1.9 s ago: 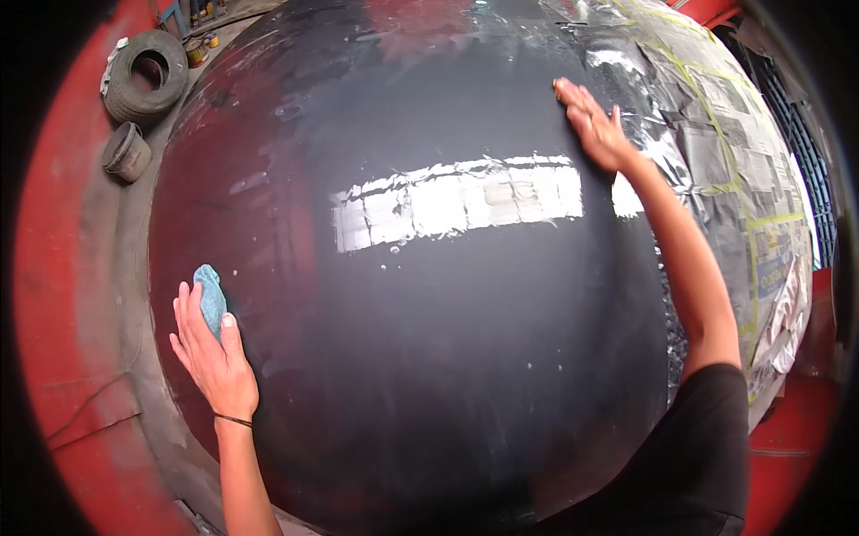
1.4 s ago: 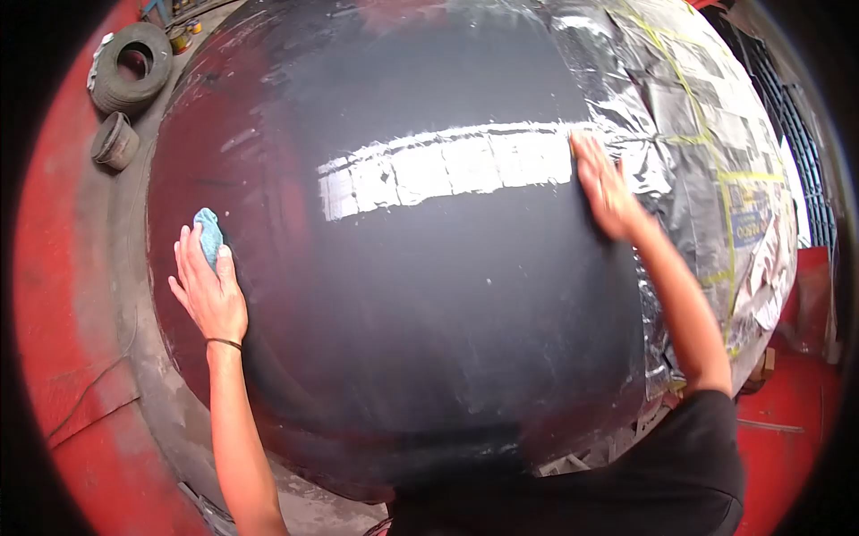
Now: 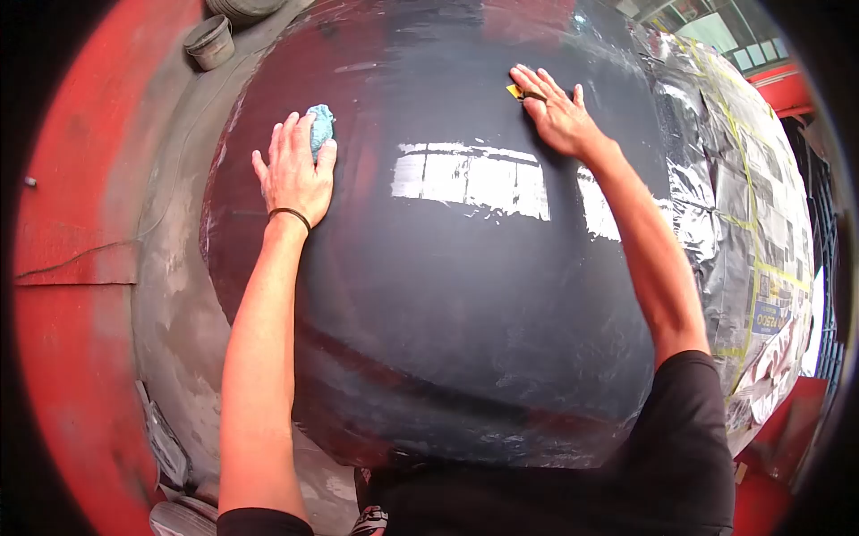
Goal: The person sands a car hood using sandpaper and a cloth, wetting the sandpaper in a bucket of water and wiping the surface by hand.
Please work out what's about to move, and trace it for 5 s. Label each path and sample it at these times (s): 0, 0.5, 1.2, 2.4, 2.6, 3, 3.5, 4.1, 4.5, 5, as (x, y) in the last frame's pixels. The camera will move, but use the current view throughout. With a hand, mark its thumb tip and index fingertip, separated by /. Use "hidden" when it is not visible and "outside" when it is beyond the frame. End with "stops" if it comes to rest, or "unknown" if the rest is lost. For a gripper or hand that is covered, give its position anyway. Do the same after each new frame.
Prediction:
light blue cloth: (318, 131) (312, 128) (303, 124) (363, 205) (534, 275) (641, 248) (286, 218) (302, 216) (307, 213) (316, 212)
gray-green sandpaper pad: (521, 90) (472, 192) (455, 64) (495, 111) (515, 145) (552, 219) (587, 312) (648, 289) (659, 278) (663, 226)
right hand: (529, 104)/(517, 75) (501, 239)/(469, 198) (478, 90)/(463, 66) (494, 145)/(494, 106) (484, 346)/(483, 300) (521, 374)/(526, 324) (578, 354)/(581, 313) (640, 313)/(646, 278) (650, 304)/(657, 270) (657, 254)/(661, 223)

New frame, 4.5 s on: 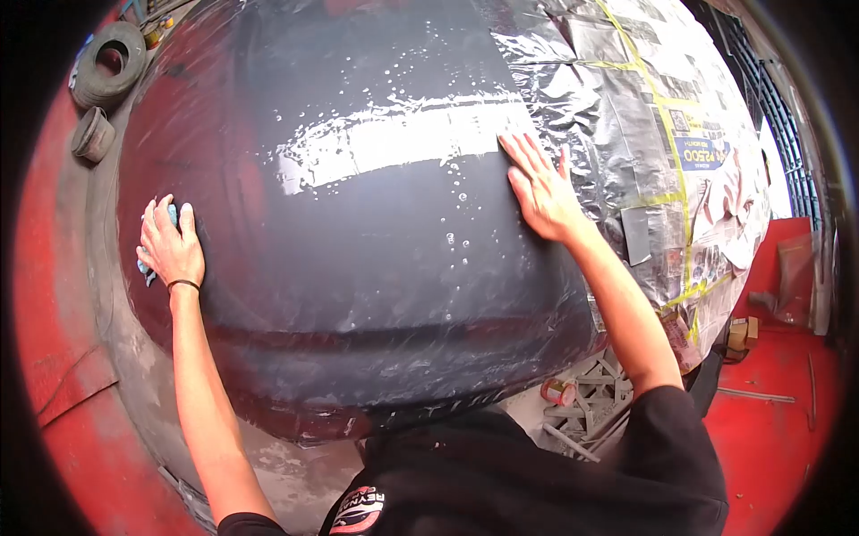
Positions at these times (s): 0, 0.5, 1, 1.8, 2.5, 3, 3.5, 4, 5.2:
light blue cloth: (158, 239) (159, 235) (157, 231) (159, 231) (157, 235) (158, 238) (188, 254) (202, 251) (202, 251)
gray-green sandpaper pad: (511, 143) (496, 92) (519, 172) (518, 314) (422, 201) (321, 251) (330, 307) (494, 351) (574, 282)
left hand: (185, 206)/(165, 194) (184, 206)/(165, 193) (182, 205)/(165, 191) (185, 201)/(165, 189) (183, 205)/(165, 195) (184, 207)/(166, 195) (252, 253)/(223, 218) (491, 346)/(494, 321) (576, 313)/(583, 277)
right hand: (513, 173)/(506, 137) (501, 121)/(495, 91) (522, 201)/(517, 164) (533, 348)/(514, 318) (429, 240)/(417, 194) (359, 285)/(326, 251) (358, 342)/(329, 308) (553, 351)/(529, 342) (613, 320)/(619, 310)

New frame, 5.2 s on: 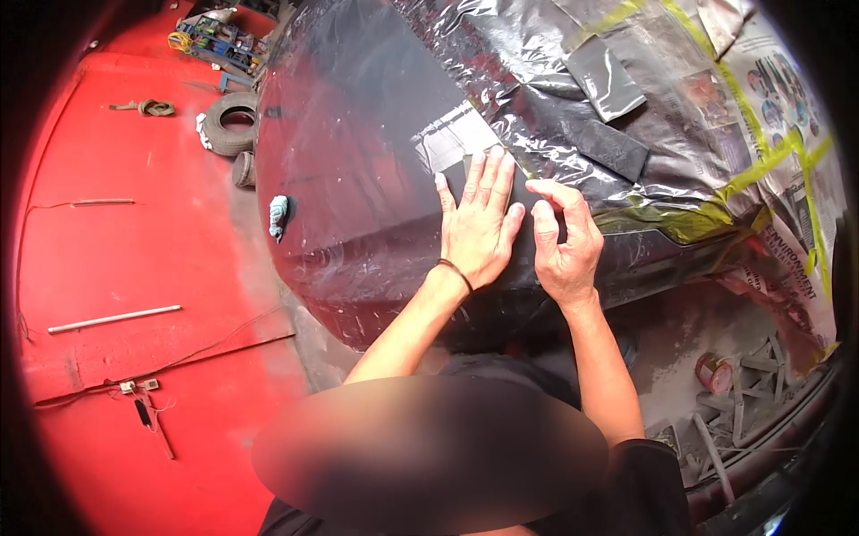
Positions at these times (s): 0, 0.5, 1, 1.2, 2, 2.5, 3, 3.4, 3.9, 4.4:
gray-green sandpaper pad: (482, 167) (456, 165) (310, 272) (304, 287) (278, 253) (315, 185) hidden hidden hidden (303, 198)
left hand: (517, 208)/(508, 160) (484, 203)/(483, 159) (302, 280)/(306, 255) (293, 295)/(300, 274) (278, 254)/(278, 231) (335, 212)/(327, 183) (323, 218)/(316, 190) (319, 198)/(310, 175) (321, 233)/(311, 206) (309, 207)/(305, 179)
right hand: (540, 205)/(538, 186) (571, 386)/(570, 383) (535, 375)/(535, 355) (485, 348)/(490, 330) (321, 394)/(341, 382) (447, 277)/(442, 256) (476, 194)/(469, 164) (479, 208)/(476, 171) (476, 207)/(478, 167) (482, 203)/(479, 171)

